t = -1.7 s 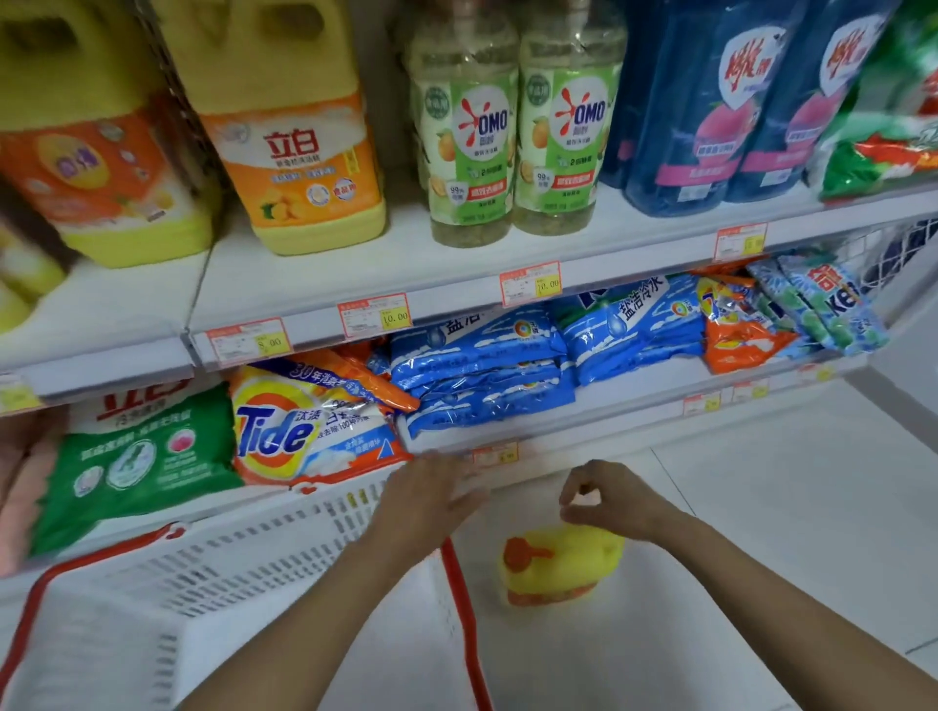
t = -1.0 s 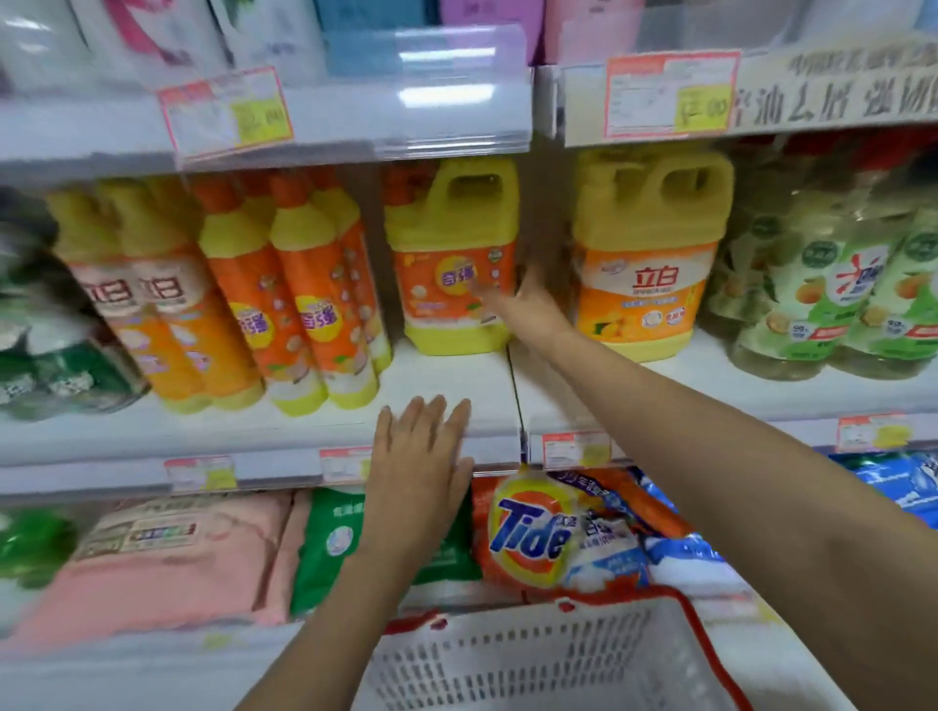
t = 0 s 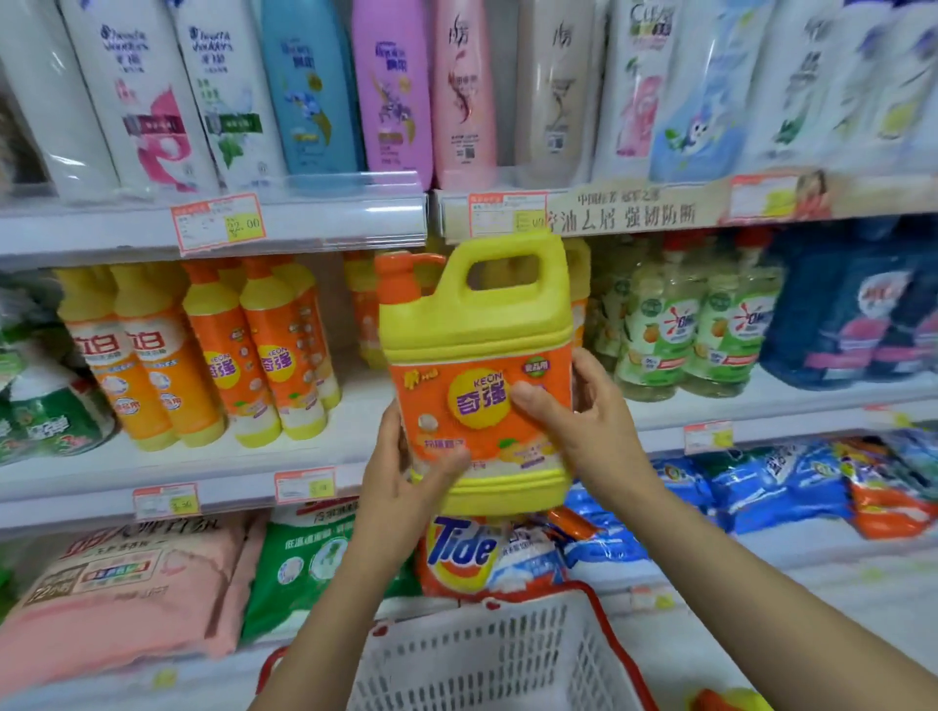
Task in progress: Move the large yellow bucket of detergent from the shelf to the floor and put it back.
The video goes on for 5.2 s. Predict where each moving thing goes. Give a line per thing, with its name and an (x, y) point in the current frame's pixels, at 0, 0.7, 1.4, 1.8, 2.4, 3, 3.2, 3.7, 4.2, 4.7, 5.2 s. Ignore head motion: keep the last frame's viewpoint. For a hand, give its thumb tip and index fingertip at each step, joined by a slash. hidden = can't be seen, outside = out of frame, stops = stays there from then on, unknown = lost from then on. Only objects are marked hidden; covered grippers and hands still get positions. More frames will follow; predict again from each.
large yellow detergent jug with orange pump: (481, 381) (683, 542) (701, 598) (724, 605) (744, 598) (757, 569) (769, 585) (721, 652) (727, 691) outside outside
left hand: (471, 445)/(434, 386) (770, 603)/(640, 492) (673, 580)/(668, 586) (742, 632)/(654, 570) (656, 560)/(623, 506) (754, 576)/(689, 510) (727, 556)/(720, 547) (693, 634)/(672, 610) (705, 681)/(681, 659) (721, 679)/(700, 646) (435, 454)/(416, 420)
right hand: (510, 390)/(524, 353) (701, 553)/(686, 498) (728, 527)/(723, 518) (709, 489)/(695, 487) (730, 520)/(702, 527) (806, 504)/(794, 521) (797, 539)/(790, 550) (738, 620)/(727, 618) (745, 650)/(734, 651) (770, 666)/(769, 662) (467, 364)/(471, 345)

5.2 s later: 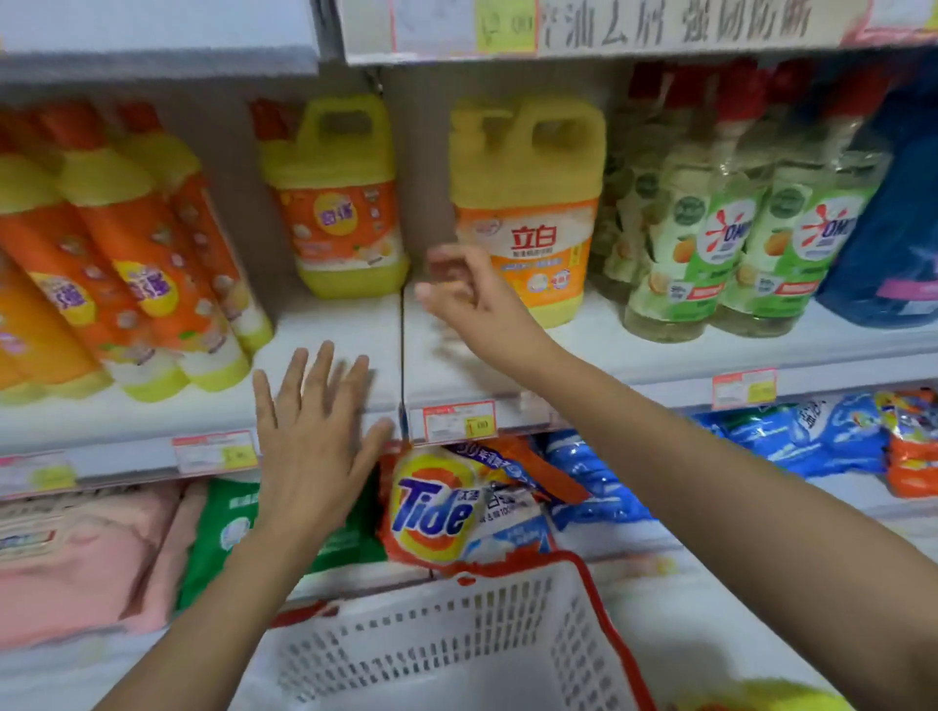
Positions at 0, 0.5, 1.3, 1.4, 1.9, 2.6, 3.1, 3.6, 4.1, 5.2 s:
large yellow detergent jug with orange pump: (337, 202) (368, 201) (392, 302) (419, 365) (709, 517) (671, 585) (615, 559) (444, 526) (339, 324) (347, 216)
left hand: (383, 415)/(361, 367) (348, 418)/(342, 371) (237, 388)/(263, 355) (314, 438)/(347, 403) outside/(724, 500) (767, 694)/(663, 565) (655, 640)/(583, 559) (416, 633)/(390, 503) (259, 334)/(280, 327) (346, 287)/(311, 256)
right hand: (425, 293)/(433, 266) (337, 236)/(378, 220) (383, 284)/(375, 303) (431, 339)/(408, 362) (784, 551)/(771, 503) (768, 590)/(756, 480) (619, 409)/(593, 402) (472, 348)/(456, 338) (349, 297)/(376, 277) (366, 245)/(396, 205)

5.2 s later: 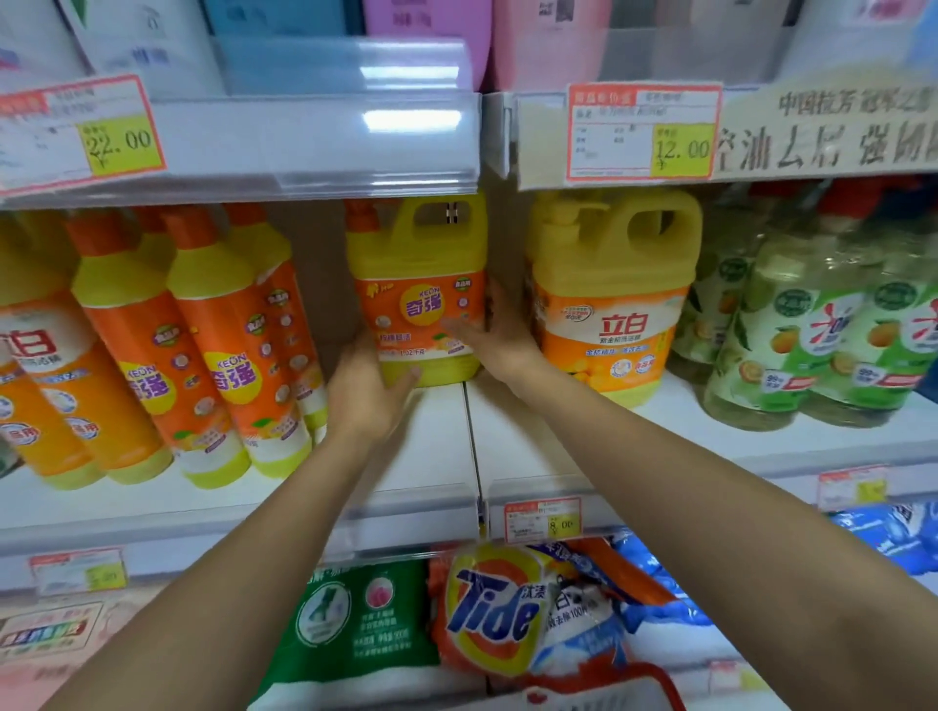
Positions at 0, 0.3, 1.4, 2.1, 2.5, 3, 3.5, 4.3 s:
large yellow detergent jug with orange pump: outside outside outside (478, 413) (431, 345) (425, 307) (403, 250) (403, 250)
large yellow detergent jug with orange pump: (421, 293) (420, 269) (420, 269) (420, 269) (420, 269) hidden hidden hidden
left hand: (417, 365)/(381, 332) (540, 495)/(530, 466) outside/(833, 694) (444, 513)/(384, 405) (400, 380)/(374, 334) (410, 364)/(358, 312) (718, 682)/(716, 652) outside
right hand: (440, 324)/(468, 282) (619, 494)/(606, 448) outside (532, 483)/(584, 340) (451, 376)/(501, 303) (445, 316)/(484, 281) (734, 583)/(727, 561) outside

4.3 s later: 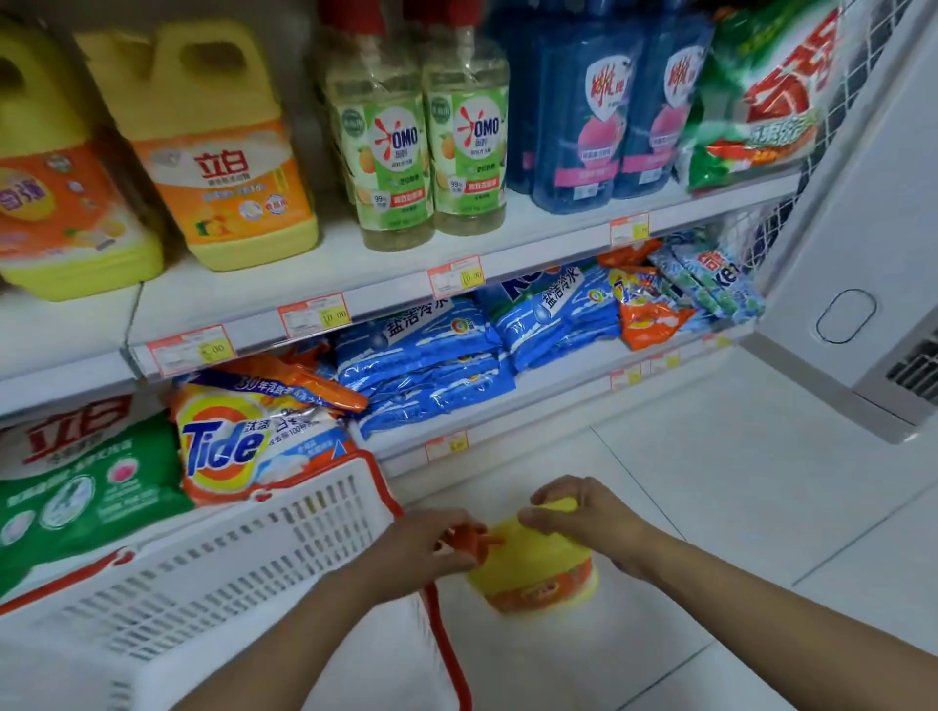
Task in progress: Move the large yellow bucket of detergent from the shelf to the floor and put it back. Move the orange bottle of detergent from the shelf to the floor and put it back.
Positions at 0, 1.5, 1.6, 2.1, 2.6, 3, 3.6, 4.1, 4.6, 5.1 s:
large yellow detergent jug with orange pump: (533, 561) outside outside (10, 202) (31, 204) (39, 189) stops
left hand: (481, 556)/(488, 528) outside outside (7, 274)/outside outside outside outside outside outside outside
right hand: (517, 518)/(537, 524) (33, 249)/(52, 169) (21, 240)/(60, 171) (60, 264)/(104, 204) (65, 260)/(121, 193) outside outside outside outside outside

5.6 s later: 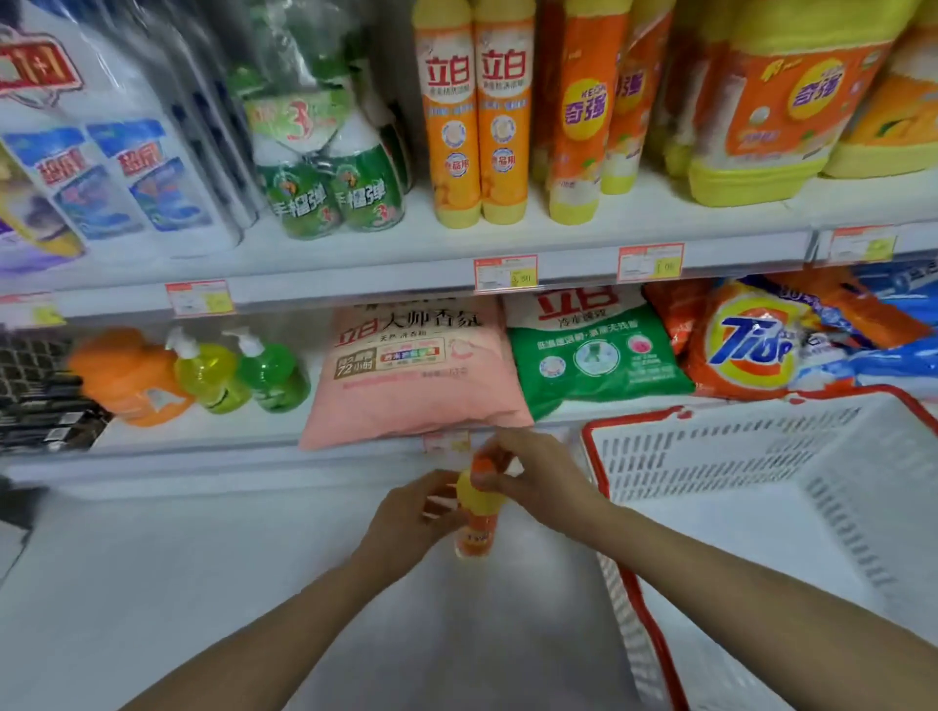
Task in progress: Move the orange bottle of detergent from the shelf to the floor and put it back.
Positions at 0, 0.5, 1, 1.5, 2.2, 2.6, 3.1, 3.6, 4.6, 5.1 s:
slim orange detergent bottle: (478, 506) (511, 591) (511, 590) hidden hidden (509, 608) (509, 608) (508, 613) (523, 623) hidden
slim orange detergent bottle: (585, 103) (585, 103) (585, 103) (587, 83) (583, 197) (538, 372) (423, 437) (428, 569) (470, 634) hidden
left hand: (469, 511)/(470, 481) (505, 614)/(495, 582) (441, 337)/(448, 312) (451, 301)/(461, 229) (571, 316)/(535, 245) (501, 402)/(524, 406) (410, 381)/(413, 349) (435, 537)/(417, 525) (489, 657)/(473, 597) (491, 281)/(492, 204)
right hand: (471, 476)/(478, 465) (504, 591)/(520, 573) (502, 563)/(506, 540) (553, 151)/(605, 115) (528, 252)/(578, 243) (520, 312)/(533, 286) (425, 450)/(401, 380) (497, 606)/(490, 571) (531, 648)/(507, 594) (609, 154)/(638, 137)

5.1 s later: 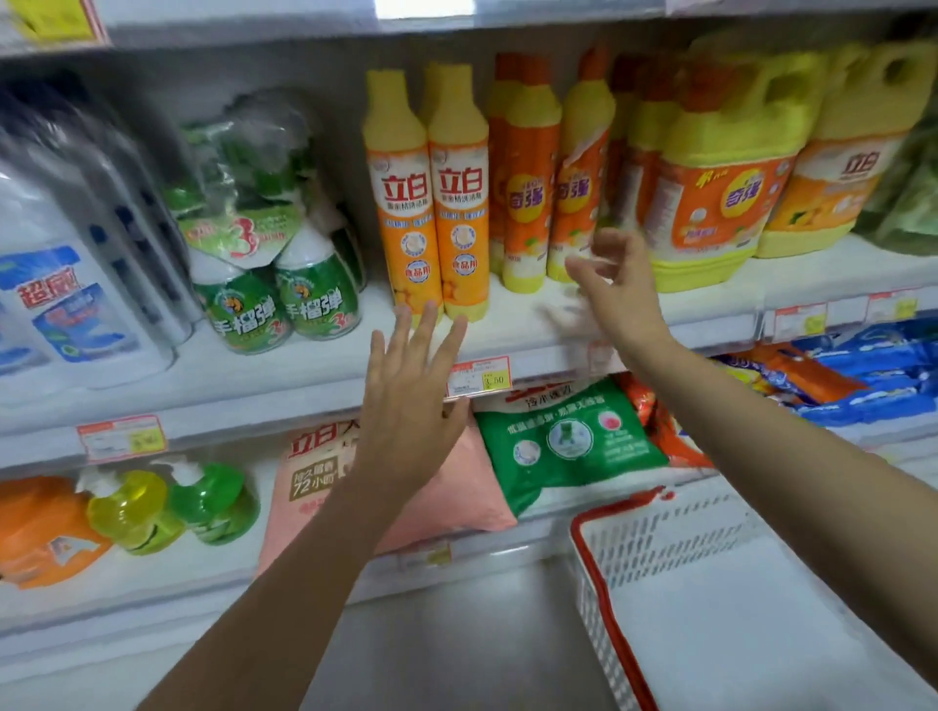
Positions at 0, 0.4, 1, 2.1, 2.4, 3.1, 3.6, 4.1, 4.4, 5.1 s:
slim orange detergent bottle with torn label: (580, 173) (580, 174) (632, 315) (721, 569) (653, 589) (637, 583) stops
slim orange detergent bottle: (528, 183) (528, 183) (528, 183) (528, 183) (528, 183) (528, 183) (529, 184) (596, 223) (568, 353) (570, 481)
left hand: (466, 392)/(460, 316) (464, 405)/(463, 324) (619, 408)/(619, 390) (641, 646)/(630, 564) (630, 647)/(601, 541) (531, 472)/(532, 431) (468, 418)/(457, 342) (500, 390)/(474, 332) (586, 459)/(544, 416) (598, 541)/(609, 548)
right hand: (569, 259)/(592, 241) (555, 231)/(586, 208) (625, 370)/(604, 348) (708, 527)/(727, 491) (636, 594)/(649, 549) (686, 473)/(670, 466) (502, 220)/(540, 207) (575, 236)/(591, 251) (598, 353)/(587, 379) (581, 423)/(622, 410)

